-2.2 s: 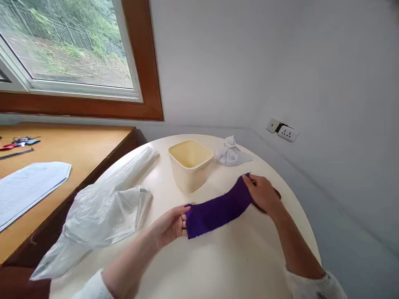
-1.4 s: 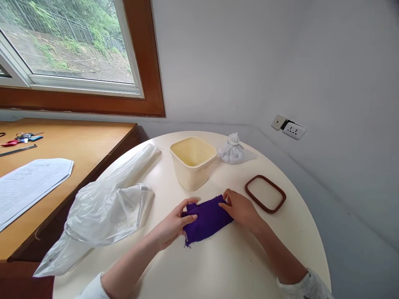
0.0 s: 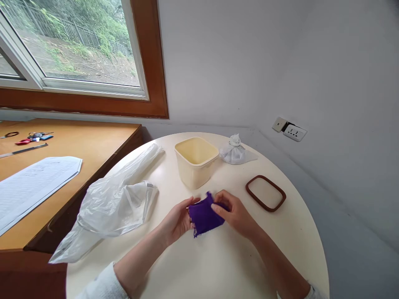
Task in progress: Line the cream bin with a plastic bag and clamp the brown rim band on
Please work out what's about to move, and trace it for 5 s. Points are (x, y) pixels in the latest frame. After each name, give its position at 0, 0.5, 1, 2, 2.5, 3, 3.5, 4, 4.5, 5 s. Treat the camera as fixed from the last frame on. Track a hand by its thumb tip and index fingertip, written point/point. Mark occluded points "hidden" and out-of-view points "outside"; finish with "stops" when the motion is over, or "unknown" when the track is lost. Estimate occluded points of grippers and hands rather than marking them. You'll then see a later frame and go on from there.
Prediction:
purple cloth: (206, 216) (202, 217) (198, 206) (208, 218) (205, 215) (206, 221) (205, 224) (205, 227) (210, 233) (207, 241)
brown rim band: (266, 194) (265, 190) (258, 193) (225, 199) (220, 200) (220, 209) (214, 209) (202, 210) (212, 217) (202, 224)
left hand: (196, 198)/(203, 200) (200, 212)/(202, 199) (198, 200)/(196, 193) (211, 203)/(212, 199) (208, 203)/(208, 199) (206, 199)/(207, 212) (205, 201)/(206, 212) (195, 194)/(194, 208) (194, 200)/(200, 200) (191, 196)/(191, 199)
right hand: (214, 203)/(216, 204) (250, 192)/(253, 188) (260, 194)/(258, 200) (225, 226)/(223, 234) (201, 223)/(201, 217) (204, 230)/(203, 231) (207, 233)/(203, 226) (214, 236)/(210, 234) (219, 234)/(216, 235) (219, 243)/(215, 245)

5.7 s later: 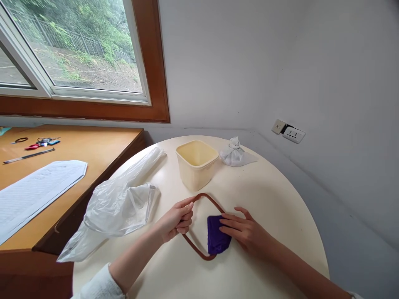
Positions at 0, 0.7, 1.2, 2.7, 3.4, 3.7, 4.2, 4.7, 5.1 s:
purple cloth: (218, 234) (210, 218) (249, 198) (261, 191) stops
brown rim band: (204, 226) (205, 234) (204, 227) (267, 191) (264, 194) stops
large white plastic bag: (119, 204) (119, 204) (119, 204) (119, 204) (119, 204) (119, 204) (131, 201) (141, 205) (144, 196)
left hand: (196, 203)/(199, 200) (196, 205)/(201, 202) (194, 203)/(196, 204) (199, 204)/(206, 205) (201, 218)/(204, 220) (198, 227)/(202, 229) (158, 161)/(149, 158) (151, 163)/(150, 161) (144, 162)/(151, 162)
right hand: (236, 229)/(221, 229) (222, 211)/(207, 209) (263, 198)/(252, 193) (285, 198)/(281, 199) (282, 193)/(282, 190) (267, 195)/(263, 189) (252, 201)/(246, 197) (240, 209)/(235, 206) (197, 210)/(192, 197)

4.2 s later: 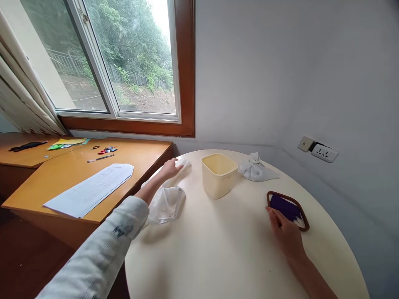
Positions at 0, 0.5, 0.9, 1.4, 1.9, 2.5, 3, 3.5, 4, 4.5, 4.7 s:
large white plastic bag: (165, 198) (171, 204) (177, 193) (172, 191) (198, 212) (202, 203) (248, 171) (269, 163) (245, 158) (229, 164) (229, 162)
cream bin: (219, 175) (219, 175) (219, 175) (219, 175) (219, 175) (219, 175) (219, 175) (220, 179) (226, 188) (232, 206) (237, 214)
left hand: (188, 167)/(180, 164) (182, 169)/(180, 167) (181, 166)/(184, 167) (172, 159)/(169, 161) (198, 166)/(200, 171) (209, 165)/(200, 173) (207, 147)/(200, 146) (223, 180)/(221, 174) (221, 190)/(225, 188) (219, 199)/(223, 196) (227, 174)/(223, 161)
right hand: (272, 213)/(266, 210) (259, 219)/(254, 217) (219, 207)/(215, 197) (211, 221)/(213, 233) (220, 204)/(220, 182) (204, 224)/(203, 218) (283, 189)/(280, 181) (302, 168)/(295, 155) (272, 144)/(253, 142) (249, 159)/(234, 159) (242, 165)/(230, 157)

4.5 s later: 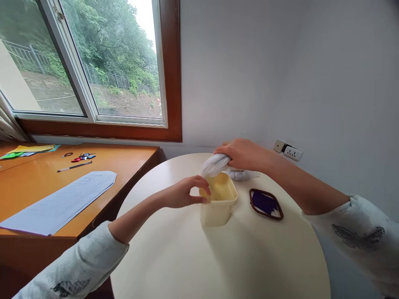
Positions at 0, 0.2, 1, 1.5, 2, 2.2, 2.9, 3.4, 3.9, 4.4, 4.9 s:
large white plastic bag: (215, 164) (215, 163) (221, 167) (219, 168) (222, 170) (214, 170) (208, 193) (220, 204) (216, 205) (214, 198) (213, 207)
left hand: (207, 197)/(210, 194) (213, 173)/(210, 163) (204, 164)/(208, 156) (211, 160)/(202, 163) (215, 165)/(210, 151) (188, 158)/(188, 155) (177, 202)/(163, 153) (178, 181)/(177, 179) (187, 203)/(183, 204) (191, 171)/(193, 175) (192, 201)/(189, 195)
right hand: (232, 160)/(219, 160) (225, 165)/(215, 159) (223, 155)/(221, 153) (220, 142)/(216, 147) (220, 149)/(214, 147) (233, 162)/(229, 155) (245, 155)/(245, 157) (253, 171)/(248, 168) (255, 199)/(251, 192) (238, 177)/(233, 178) (235, 196)/(234, 195)

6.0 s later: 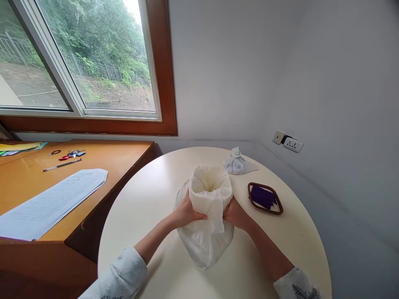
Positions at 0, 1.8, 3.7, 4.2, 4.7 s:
large white plastic bag: (207, 212) (210, 220) (211, 219) (214, 218) (217, 223)
cream bin: (210, 197) (221, 216) (223, 214) (223, 211) (213, 207)
right hand: (213, 218)/(221, 181) (212, 211)/(208, 203) (211, 221)/(206, 204) unknown

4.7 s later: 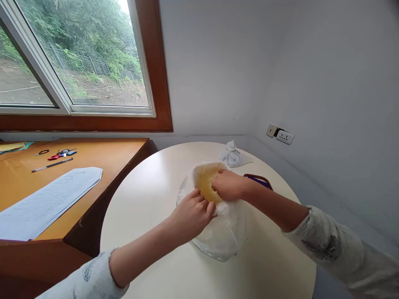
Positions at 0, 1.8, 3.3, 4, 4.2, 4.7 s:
brown rim band: (259, 184) (259, 184) (259, 184) (260, 186) (260, 186) (261, 173)
large white plastic bag: (215, 212) (215, 213) (208, 199) stops
cream bin: (211, 195) (216, 196) (209, 183) stops
left hand: (218, 213)/(208, 215) (215, 212)/(211, 215) (203, 195)/(186, 170) (203, 196)/(191, 173) (201, 195)/(191, 174) (180, 171)/(184, 166)
right hand: (220, 193)/(220, 197) (198, 182)/(199, 180) (245, 182)/(246, 180) (247, 190)/(248, 186) (247, 190)/(248, 185) (266, 178)/(264, 175)

